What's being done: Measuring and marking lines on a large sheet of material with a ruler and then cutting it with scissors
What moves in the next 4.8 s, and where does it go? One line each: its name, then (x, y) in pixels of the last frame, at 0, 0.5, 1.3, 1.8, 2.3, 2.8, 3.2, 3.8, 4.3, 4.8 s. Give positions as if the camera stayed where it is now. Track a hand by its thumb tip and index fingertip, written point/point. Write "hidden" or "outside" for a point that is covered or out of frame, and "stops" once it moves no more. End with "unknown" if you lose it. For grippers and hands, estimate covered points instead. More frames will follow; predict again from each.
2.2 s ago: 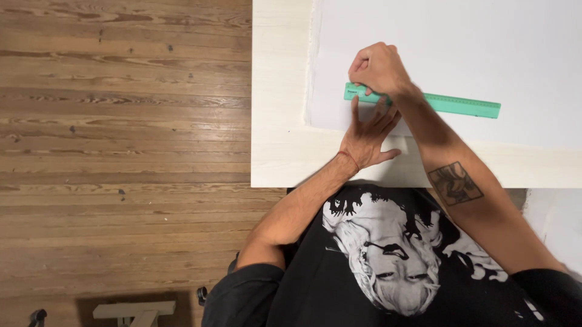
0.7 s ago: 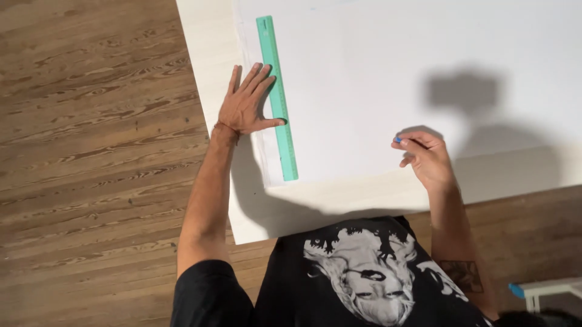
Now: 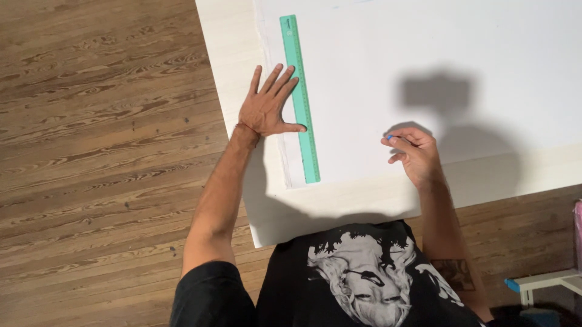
green plastic ruler: (300, 98) (300, 102) (299, 101) (302, 95) (295, 101) (363, 97) (368, 91) stops
small blue marking chalk: (388, 137) (325, 47) hidden hidden (396, 173) (455, 166) (492, 150) (450, 119) (396, 38) hidden
left hand: (307, 133)/(297, 76) (308, 134)/(296, 80) (307, 134)/(295, 81) (311, 130)/(300, 76) (305, 133)/(292, 80) (373, 128)/(363, 74) (378, 124)/(369, 67) stops
right hand: (391, 140)/(391, 135) (324, 49)/(325, 46) (305, 25)/(297, 29) (323, 187)/(325, 189) (399, 179)/(401, 172) (455, 171)/(457, 163) (492, 155)/(496, 145) (451, 124)/(454, 116) (395, 37)/(397, 34) (368, 7)/(363, 8)

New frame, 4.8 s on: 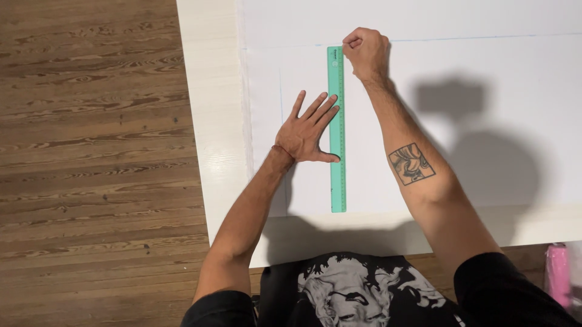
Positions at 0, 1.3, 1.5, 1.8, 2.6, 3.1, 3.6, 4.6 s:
green plastic ruler: (336, 129) (337, 130) (337, 130) (336, 128) (323, 136) (357, 160) (399, 129) (404, 124)
small blue marking chalk: hidden hidden hidden hidden (407, 57) (470, 180) (526, 157) (511, 164)
left hand: (342, 163)/(337, 105) (343, 162)/(339, 106) (342, 162)/(338, 106) (341, 162)/(337, 104) (332, 171)/(323, 115) (361, 190)/(360, 134) (405, 161)/(402, 102) (409, 155)/(407, 98)
right hand: (347, 46)/(342, 46) (355, 76)/(354, 73) (342, 63)/(343, 59) (349, 47)/(344, 50) (408, 59)/(411, 53) (480, 185)/(485, 181) (527, 160)/(535, 155) (513, 167)/(516, 163)

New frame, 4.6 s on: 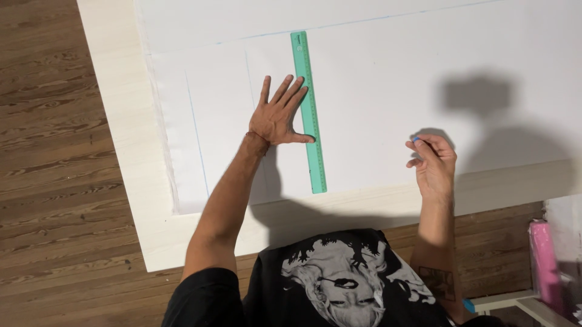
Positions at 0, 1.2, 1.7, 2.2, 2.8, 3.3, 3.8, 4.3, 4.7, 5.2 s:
green plastic ruler: (309, 112) (308, 114) (308, 114) (305, 115) (365, 105) (371, 103) stops
small blue marking chalk: (416, 139) hidden hidden (375, 197) (446, 188) (462, 175) (449, 168) (415, 73) hidden hidden
left hand: (319, 141)/(308, 87) (316, 145)/(306, 88) (317, 144)/(307, 88) (314, 145)/(303, 89) (371, 134)/(365, 76) (379, 133)/(374, 76) stops
right hand: (417, 142)/(420, 137) (312, 32)/(308, 32) (318, 113)/(322, 113) (374, 197)/(377, 191) (449, 190)/(449, 185) (465, 177)/(463, 172) (450, 170)/(450, 166) (416, 75)/(420, 71) (377, 22)/(375, 25) (375, 22)/(371, 23)

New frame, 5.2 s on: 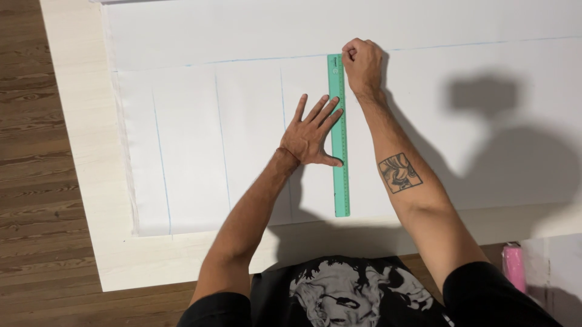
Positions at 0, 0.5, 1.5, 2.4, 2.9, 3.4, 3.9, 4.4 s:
green plastic ruler: (338, 135) (341, 131) (338, 132) (347, 157) (401, 137) (406, 132) stops
small blue marking chalk: hidden hidden hidden hidden (545, 191) (559, 183) (542, 181) (445, 112)
left hand: (344, 168)/(341, 109) (348, 166)/(344, 106) (346, 167)/(342, 108) (351, 188)/(351, 130) (404, 167)/(401, 106) (410, 164)/(407, 102) stops
right hand: (348, 53)/(343, 54) (350, 194)/(352, 193) (345, 80)/(347, 79) (491, 218)/(495, 216) (544, 194)/(548, 190) (560, 184)/(563, 181) (544, 183)/(549, 181) (448, 111)/(452, 107)

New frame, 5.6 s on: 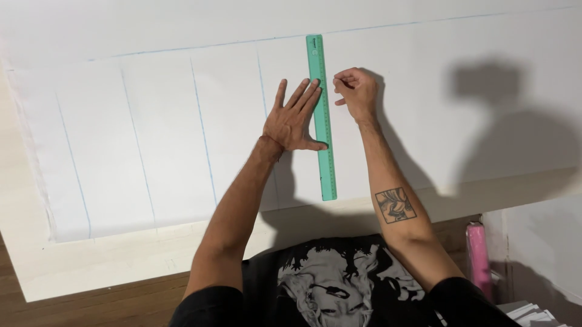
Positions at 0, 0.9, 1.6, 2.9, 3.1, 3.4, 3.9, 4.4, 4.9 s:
green plastic ruler: (322, 117) (321, 117) (323, 115) (324, 117) (323, 117) (318, 123) (353, 136) (386, 116) (391, 115)
small blue marking chalk: (335, 80) hidden hidden hidden hidden (385, 61) (490, 195) (553, 158) (534, 152)
left hand: (332, 149)/(321, 88) (330, 149)/(321, 88) (330, 150)/(322, 88) (329, 150)/(321, 88) (330, 150)/(322, 88) (327, 155)/(315, 93) (357, 164)/(353, 103) (390, 146)/(385, 84) (395, 147)/(388, 84)
right hand: (334, 80)/(335, 77) (328, 82)/(328, 79) (325, 42)/(324, 43) (327, 52)/(326, 53) (327, 32)/(324, 33) (382, 60)/(389, 60) (489, 196)/(494, 195) (553, 160)/(556, 156) (533, 154)/(538, 150)

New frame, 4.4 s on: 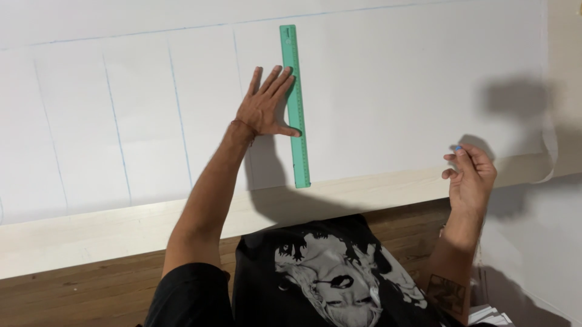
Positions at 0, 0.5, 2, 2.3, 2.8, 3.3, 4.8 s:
green plastic ruler: (295, 106) (298, 106) (297, 104) (296, 102) (297, 101) (296, 103) (296, 89)
small blue marking chalk: (457, 148) (437, 141) (311, 142) (311, 141) (312, 141) hidden (332, 98)
left hand: (300, 137)/(292, 75) (303, 137)/(294, 75) (306, 134)/(297, 75) (306, 133)/(297, 74) (305, 132)/(297, 74) (305, 136)/(297, 78) (305, 122)/(296, 61)
right hand: (457, 149)/(460, 146) (437, 144)/(441, 139) (312, 144)/(311, 140) (312, 144)/(310, 141) (312, 144)/(310, 142) (302, 66)/(303, 65) (334, 99)/(334, 95)

